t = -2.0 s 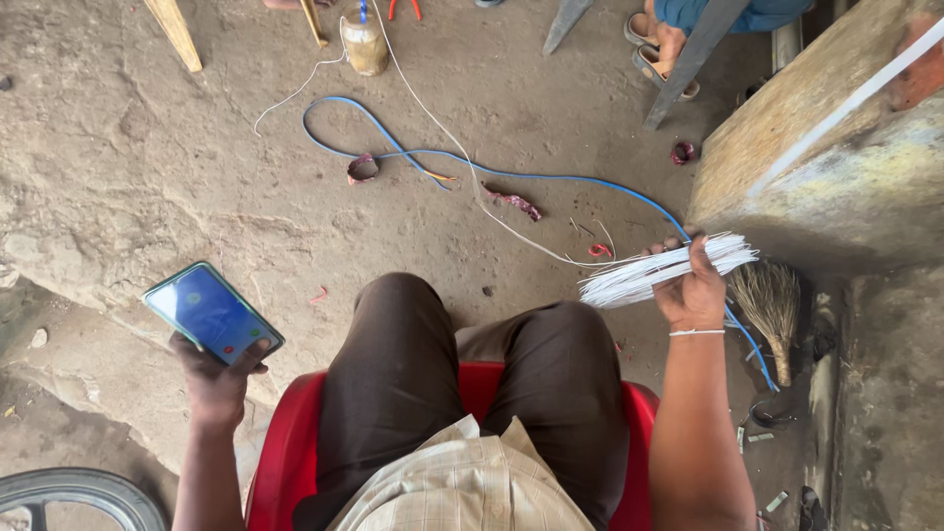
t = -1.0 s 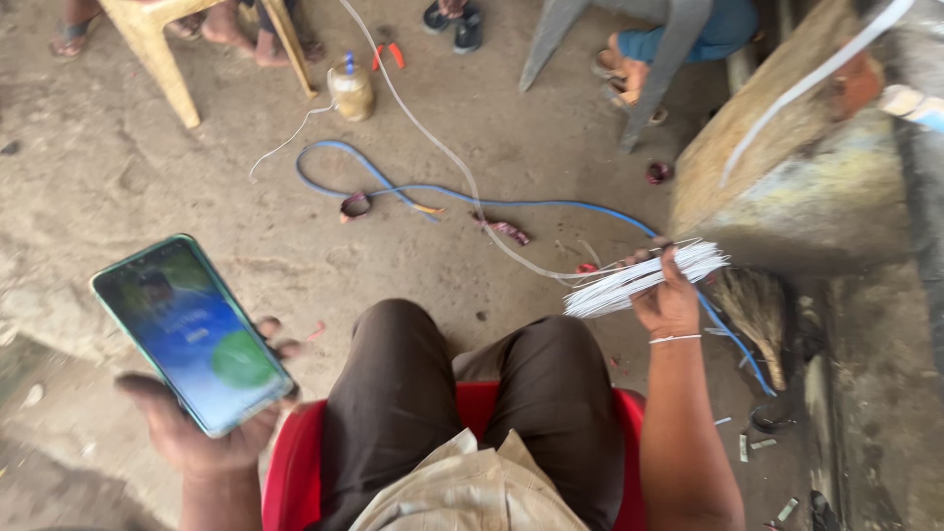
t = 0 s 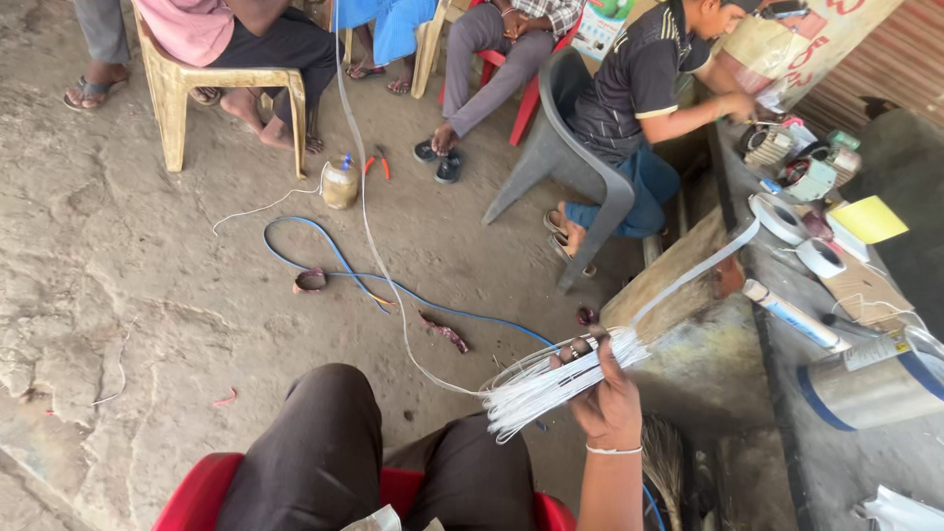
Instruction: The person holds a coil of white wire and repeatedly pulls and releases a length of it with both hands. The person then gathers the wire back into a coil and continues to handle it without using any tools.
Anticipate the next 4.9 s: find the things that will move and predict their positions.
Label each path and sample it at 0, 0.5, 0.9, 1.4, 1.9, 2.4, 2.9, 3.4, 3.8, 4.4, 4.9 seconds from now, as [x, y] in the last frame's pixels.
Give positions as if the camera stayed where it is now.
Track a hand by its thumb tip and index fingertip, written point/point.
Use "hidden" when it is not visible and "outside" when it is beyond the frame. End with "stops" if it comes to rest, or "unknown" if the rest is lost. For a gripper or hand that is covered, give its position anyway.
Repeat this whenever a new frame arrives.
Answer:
coil of white wire: [563, 381] [557, 411] [579, 444] [614, 436] [597, 417] [549, 435] [539, 434] [523, 431] [537, 427] [514, 439] [518, 439]
left hand: [464, 529]/[492, 463] [393, 496]/[431, 471] [459, 429]/[474, 414] [701, 442]/[682, 398] [598, 521]/[617, 434] [447, 445]/[473, 387] [477, 450]/[485, 407] [446, 367]/[446, 357] [359, 268]/[373, 257] [454, 437]/[464, 421] [468, 470]/[482, 446]
right hand: [609, 343]/[595, 335] [597, 368]/[586, 349] [647, 402]/[636, 380] [678, 404]/[663, 383] [643, 405]/[626, 381] [600, 400]/[590, 381] [581, 394]/[565, 374] [562, 399]/[546, 380] [563, 398]/[541, 381] [559, 402]/[540, 388] [552, 403]/[532, 390]

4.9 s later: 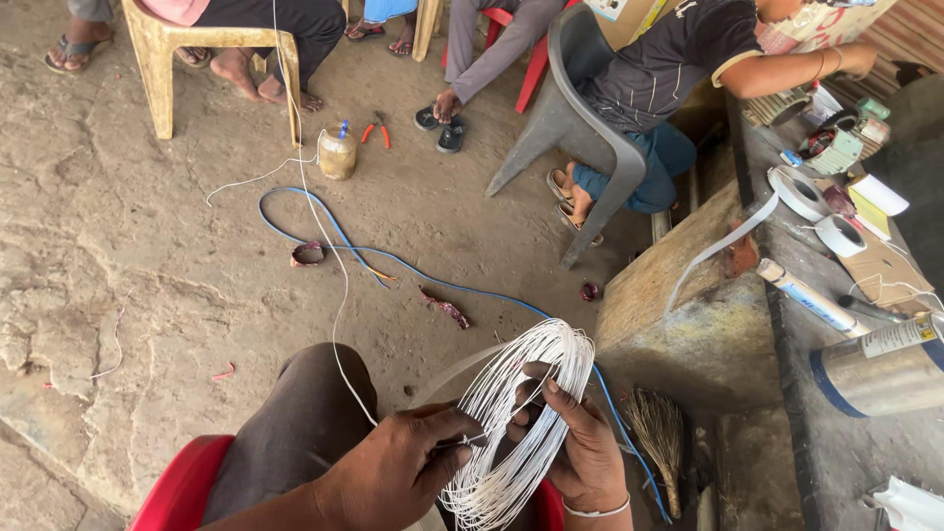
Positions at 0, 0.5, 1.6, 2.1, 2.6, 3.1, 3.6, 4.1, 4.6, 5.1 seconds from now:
coil of white wire: [516, 423] [514, 418] [524, 410] [523, 411] [517, 412] [514, 413] [513, 409] [519, 412] [520, 410] [554, 408]
left hand: [464, 456]/[479, 431] [469, 451]/[473, 417] [453, 425]/[466, 401] [465, 437]/[480, 402] [468, 449]/[477, 421] [465, 448]/[472, 427] [466, 459]/[475, 430] [473, 456]/[482, 424] [460, 447]/[470, 416] [272, 470]/[266, 433]
right hand: [553, 387]/[533, 373] [556, 383]/[531, 370] [568, 375]/[545, 355] [571, 375]/[547, 357] [563, 380]/[537, 360] [555, 379]/[529, 363] [556, 379]/[533, 363] [563, 378]/[539, 363] [562, 374]/[547, 361] [605, 364]/[590, 357]

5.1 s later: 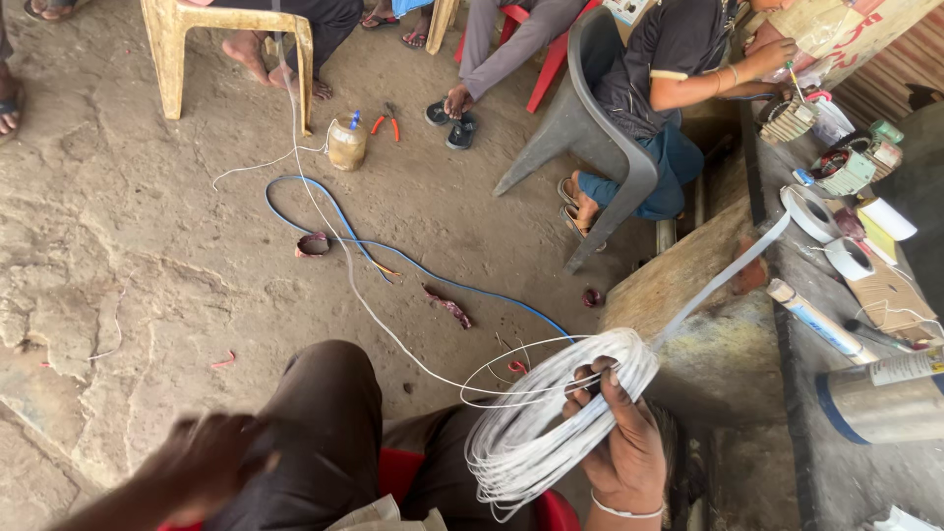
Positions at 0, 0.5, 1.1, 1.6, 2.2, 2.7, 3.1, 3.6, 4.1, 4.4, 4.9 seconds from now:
coil of white wire: [561, 419] [561, 407] [607, 409] [611, 405] [606, 410] [555, 393] [552, 402] [560, 406] [575, 412] [590, 413] [623, 420]
left hand: [271, 464]/[266, 426] [277, 458]/[281, 420] [274, 455]/[273, 422] [274, 450]/[268, 412] [295, 425]/[275, 396] [487, 415]/[494, 334] [466, 317]/[485, 289] [446, 262]/[454, 236] [367, 305]/[359, 283] [344, 392]/[322, 354] [351, 389]/[334, 353]
right hand: [614, 379]/[599, 370] [624, 377]/[610, 368] [682, 369]/[665, 359] [692, 368]/[676, 359] [676, 366]/[661, 352] [599, 349]/[588, 342] [605, 357]/[584, 333] [611, 365]/[588, 341] [633, 376]/[610, 353] [657, 377]/[634, 354] [696, 379]/[677, 358]

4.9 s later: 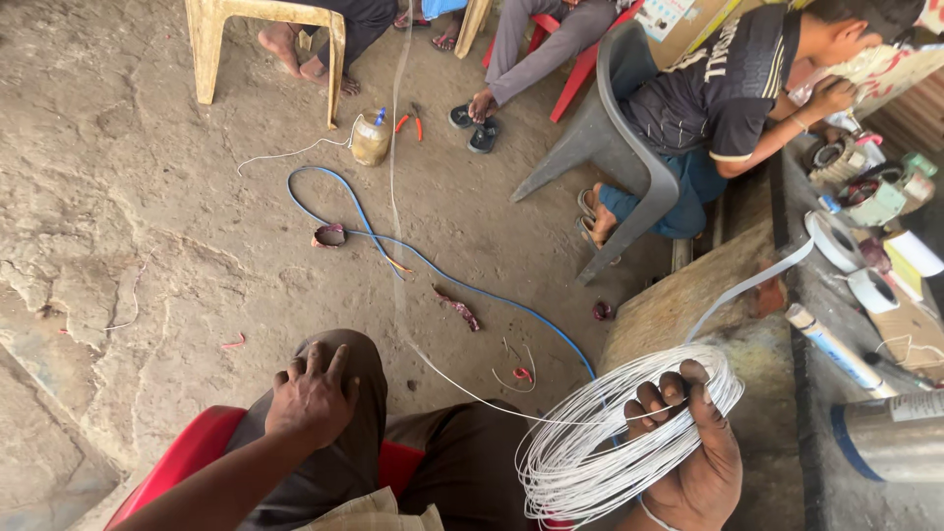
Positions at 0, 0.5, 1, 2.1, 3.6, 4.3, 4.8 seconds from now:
coil of white wire: [627, 434] [612, 421] [614, 423] [611, 423] [616, 433] stops
right hand: [705, 397]/[688, 375] [689, 394]/[667, 370] stops

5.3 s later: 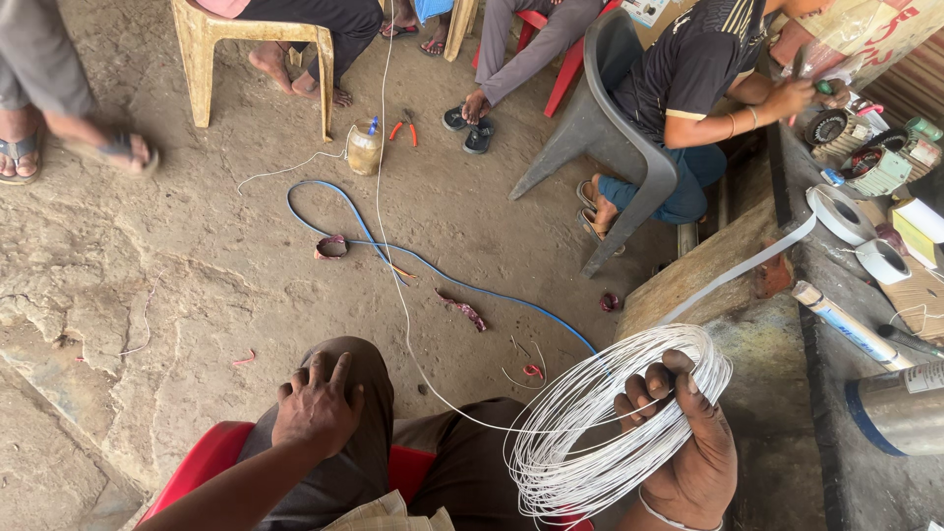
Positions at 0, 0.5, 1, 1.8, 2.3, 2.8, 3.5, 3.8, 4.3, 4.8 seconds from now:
coil of white wire: [619, 422] [592, 412] [607, 411] [575, 415] [570, 410] [571, 414] [584, 411] [586, 414] [615, 432] [620, 428]
left hand: [359, 388]/[342, 353] [510, 413]/[517, 370] [442, 162]/[440, 180] [537, 386]/[543, 377] [536, 394]/[541, 393] [543, 398]/[546, 394] [449, 289]/[430, 299] [477, 198]/[465, 189] [461, 190]/[460, 178] [472, 193]/[477, 183]
right hand: [695, 387]/[668, 362] [647, 370]/[631, 352] [657, 383]/[640, 355] [620, 378]/[606, 357] [618, 378]/[601, 356] [617, 377]/[599, 357] [622, 385]/[614, 371] [632, 380]/[620, 366] [685, 398]/[669, 379] [694, 400]/[677, 382]

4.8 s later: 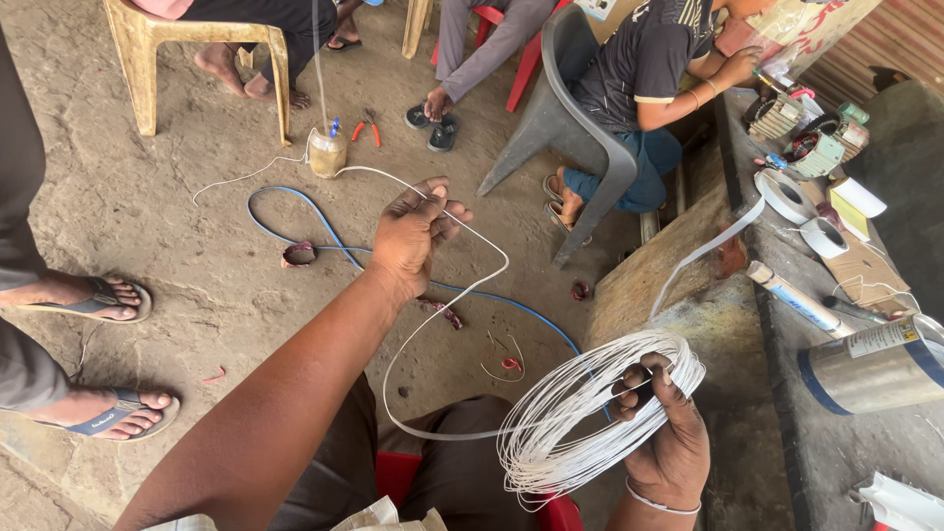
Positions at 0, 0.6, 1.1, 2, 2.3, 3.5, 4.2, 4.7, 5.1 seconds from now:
left hand: [442, 194]/[447, 184] [429, 197]/[425, 182] [401, 208]/[391, 188] [379, 203]/[370, 181] [372, 198]/[363, 173] [378, 198]/[386, 188] [389, 205]/[400, 200] [396, 211]/[407, 206] [394, 212]/[405, 208]
right hand: [667, 380]/[650, 365] [666, 382]/[650, 366] [648, 376]/[630, 361] [648, 383]/[632, 368] [651, 387]/[635, 370] [656, 381]/[635, 366] [661, 380]/[644, 366] [661, 378]/[640, 362] [654, 378]/[637, 361]

